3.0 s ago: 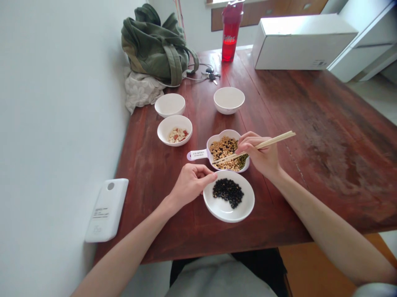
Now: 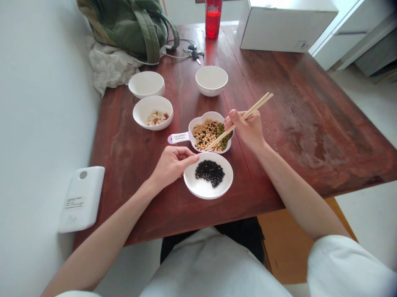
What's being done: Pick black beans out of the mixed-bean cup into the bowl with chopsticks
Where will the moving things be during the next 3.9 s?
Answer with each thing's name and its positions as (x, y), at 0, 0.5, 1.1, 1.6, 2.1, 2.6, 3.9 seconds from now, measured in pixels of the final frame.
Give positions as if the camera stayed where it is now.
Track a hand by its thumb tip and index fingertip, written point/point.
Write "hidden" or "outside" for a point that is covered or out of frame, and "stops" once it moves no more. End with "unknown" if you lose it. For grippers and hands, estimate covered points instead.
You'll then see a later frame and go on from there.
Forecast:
right hand: (231, 111)/(227, 130) (240, 106)/(232, 128) (241, 105)/(232, 128) (240, 107)/(231, 129) (247, 101)/(235, 124) (251, 99)/(237, 123) (223, 120)/(220, 134)

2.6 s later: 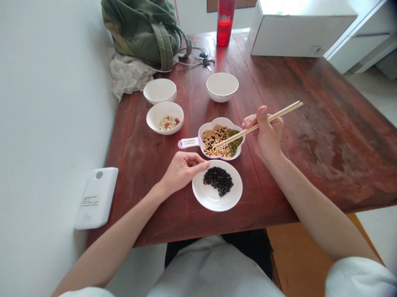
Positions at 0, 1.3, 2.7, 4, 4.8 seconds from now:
pair of wooden chopsticks: (258, 125) (248, 133) (249, 134) (248, 134) (252, 129)
right hand: (264, 106)/(248, 129) (234, 126)/(231, 140) (240, 123)/(232, 139) (235, 126)/(231, 140) (244, 117)/(237, 134)

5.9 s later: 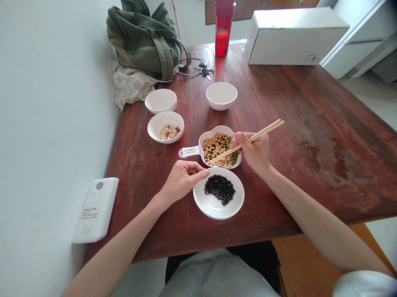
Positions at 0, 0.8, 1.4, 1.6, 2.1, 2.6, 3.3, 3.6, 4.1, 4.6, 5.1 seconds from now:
pair of wooden chopsticks: (246, 142) (250, 140) (253, 141) (255, 140) (251, 141) (251, 141) (253, 140) (254, 143) (248, 151) (255, 146) (253, 148)
right hand: (236, 133)/(230, 147) (242, 128)/(237, 147) (254, 125)/(243, 145) (258, 123)/(242, 143) (251, 125)/(240, 144) (251, 125)/(240, 144) (250, 126)/(240, 144) (251, 130)/(241, 149) (237, 144)/(233, 159) (258, 130)/(243, 150) (250, 137)/(239, 154)

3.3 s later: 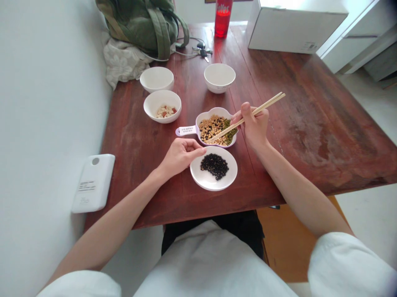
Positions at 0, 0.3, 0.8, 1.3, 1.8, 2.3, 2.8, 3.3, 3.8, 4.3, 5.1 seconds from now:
pair of wooden chopsticks: (246, 118) (247, 120) (241, 126) (247, 121) stops
right hand: (244, 102)/(234, 124) (245, 105)/(235, 127) (231, 118)/(226, 135) (251, 104)/(236, 128) (244, 110)/(233, 131) stops

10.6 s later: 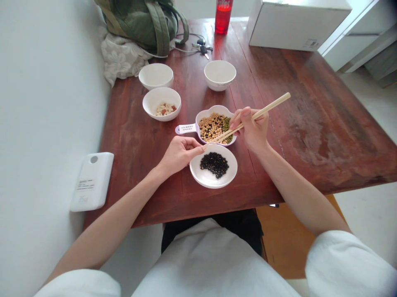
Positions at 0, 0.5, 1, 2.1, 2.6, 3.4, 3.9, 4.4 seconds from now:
right hand: (247, 108)/(233, 129) (248, 108)/(233, 129) (247, 107)/(233, 129) (246, 108)/(233, 129) (249, 104)/(235, 128) (237, 108)/(231, 124) (231, 111)/(227, 125) (226, 112)/(225, 125)

